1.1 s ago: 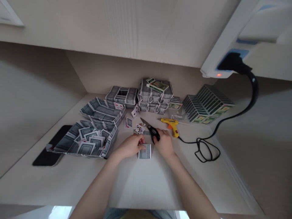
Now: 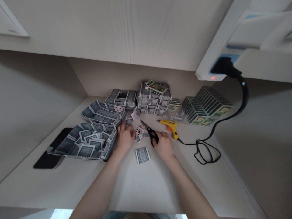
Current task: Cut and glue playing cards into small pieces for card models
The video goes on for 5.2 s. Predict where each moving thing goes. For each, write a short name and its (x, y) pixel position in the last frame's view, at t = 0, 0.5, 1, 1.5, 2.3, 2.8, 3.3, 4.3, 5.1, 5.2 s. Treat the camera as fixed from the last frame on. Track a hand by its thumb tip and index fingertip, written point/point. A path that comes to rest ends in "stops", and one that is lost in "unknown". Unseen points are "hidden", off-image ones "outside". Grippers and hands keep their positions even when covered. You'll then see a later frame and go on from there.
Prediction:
yellow hot glue gun: (172, 126) (172, 126) (172, 125) (171, 126) (171, 125) (162, 128) (162, 127) (166, 123) (169, 126) (168, 126)
red face card piece: (129, 122) (129, 119) (129, 120) (131, 122) (137, 126) (142, 129) (141, 127) (137, 125) (132, 123) (132, 123)
left hand: (135, 131)/(134, 126) (136, 129)/(136, 125) (130, 133)/(135, 123) (133, 127)/(136, 126) (134, 125)/(134, 125) (137, 127)/(139, 128) (136, 126)/(137, 127) (132, 125)/(133, 125) (127, 123)/(128, 123) (127, 123)/(129, 123)
right hand: (155, 139)/(155, 133) (154, 137)/(155, 134) (170, 129)/(177, 127) (168, 130)/(176, 129) (164, 130)/(169, 130) (159, 132)/(163, 133) (161, 133)/(163, 134) (160, 130)/(164, 129) (168, 130)/(173, 130) (168, 130)/(173, 129)

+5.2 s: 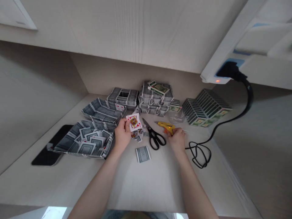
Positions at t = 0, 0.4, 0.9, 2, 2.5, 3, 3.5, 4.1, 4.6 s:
red face card piece: (134, 122) (135, 123) (136, 124) (142, 128) (145, 132) (146, 134) (146, 139) (147, 144) (150, 146)
small card strip: hidden hidden (140, 142) (152, 129) (151, 131) (155, 132) (155, 134) (154, 136) (157, 135)
left hand: (129, 122)/(130, 122) (130, 122)/(131, 122) (132, 123)/(132, 122) (139, 127)/(139, 128) (142, 128)/(143, 130) (144, 129)/(146, 130) (148, 134)/(148, 133) (151, 139)/(148, 141) (154, 139)/(149, 146)
right hand: (169, 131)/(174, 130) (142, 145)/(138, 139) (141, 145)/(139, 142) (155, 133)/(156, 133) (154, 134)/(154, 131) (155, 132)/(156, 132) (153, 134)/(154, 133) (152, 137)/(152, 136) (154, 135)/(155, 135)

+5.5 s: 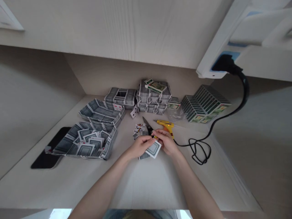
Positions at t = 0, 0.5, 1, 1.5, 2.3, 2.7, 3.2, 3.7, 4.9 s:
yellow hot glue gun: (167, 126) (167, 126) (167, 126) (167, 126) (167, 125) (167, 123) (161, 127) stops
red face card piece: (153, 149) (135, 142) (86, 148) stops
spade number card piece: (134, 113) (134, 113) (132, 113) (137, 116) (137, 126) (137, 125) (142, 128) stops
small card strip: (155, 137) (143, 132) (98, 149) stops
left hand: (156, 141)/(151, 148) (140, 125)/(143, 135) unknown
right hand: (154, 132)/(153, 135) (145, 126)/(142, 129) (130, 117)/(130, 115) (139, 113)/(139, 116) (163, 130)/(172, 130) (162, 131)/(166, 127) (158, 132)/(162, 134) (160, 133)/(162, 134) (157, 132)/(163, 134)

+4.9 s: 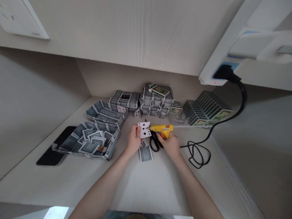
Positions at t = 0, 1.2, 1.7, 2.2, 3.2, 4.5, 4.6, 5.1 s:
yellow hot glue gun: (164, 129) (166, 128) (170, 132) (173, 132) stops
spade number card piece: (144, 130) (143, 129) (138, 125) (138, 125) (141, 128) (149, 141) (149, 142) (150, 146)
small gray card strip: hidden hidden (142, 143) (141, 142) (151, 136) (156, 136) (156, 136) (155, 140)
left hand: (141, 127)/(141, 130) (140, 126)/(140, 130) (134, 124)/(134, 127) (133, 124)/(134, 126) (138, 126)/(138, 128) (151, 135)/(151, 133) (151, 136)/(151, 134) (154, 141)/(151, 143)
right hand: (159, 134)/(165, 137) (164, 134)/(166, 136) (168, 135)/(177, 134) (143, 145)/(143, 138) (155, 137)/(156, 135) (157, 135)/(158, 134) (157, 135)/(158, 135) (156, 136)/(157, 137)

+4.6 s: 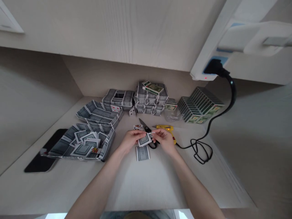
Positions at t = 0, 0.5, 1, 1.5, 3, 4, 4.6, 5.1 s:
spade number card piece: (145, 141) (146, 145) (148, 146) (148, 147) (87, 144) stops
black-pip number card piece: (132, 112) (132, 112) (132, 112) (132, 112) (132, 112) (135, 121) (136, 125) (138, 127)
small gray card strip: (151, 134) (150, 138) (152, 138) (152, 135) (92, 130) hidden hidden hidden
left hand: (146, 135)/(146, 133) (149, 139)/(147, 141) (152, 140)/(151, 147) (151, 138)/(145, 146) (135, 129)/(137, 131) (131, 122)/(129, 116) (132, 124)/(132, 122) (135, 127)/(135, 132)
right hand: (152, 133)/(153, 133) (151, 135)/(152, 135) (152, 135)/(152, 134) (155, 132)/(156, 139) (119, 123)/(118, 124) (138, 119)/(138, 124) (164, 132)/(172, 133) (164, 132)/(167, 133)

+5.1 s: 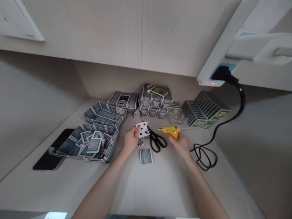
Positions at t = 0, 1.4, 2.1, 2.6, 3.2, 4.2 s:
yellow hot glue gun: (172, 131) (167, 134) (169, 132) (176, 134) stops
black-pip number card piece: (142, 130) (149, 135) (147, 134) (135, 125) (134, 126) (146, 138)
small gray card strip: hidden hidden hidden (140, 141) (140, 141) (153, 139)
left hand: (139, 129)/(139, 134) (145, 134)/(143, 140) (142, 132)/(142, 139) (131, 126)/(133, 128) (131, 125)/(131, 126) (144, 135)/(143, 139)
right hand: (168, 135)/(171, 137) (168, 140)/(169, 141) (170, 138)/(171, 140) (173, 138)/(185, 137) (141, 143)/(141, 140) (155, 139)/(157, 144)

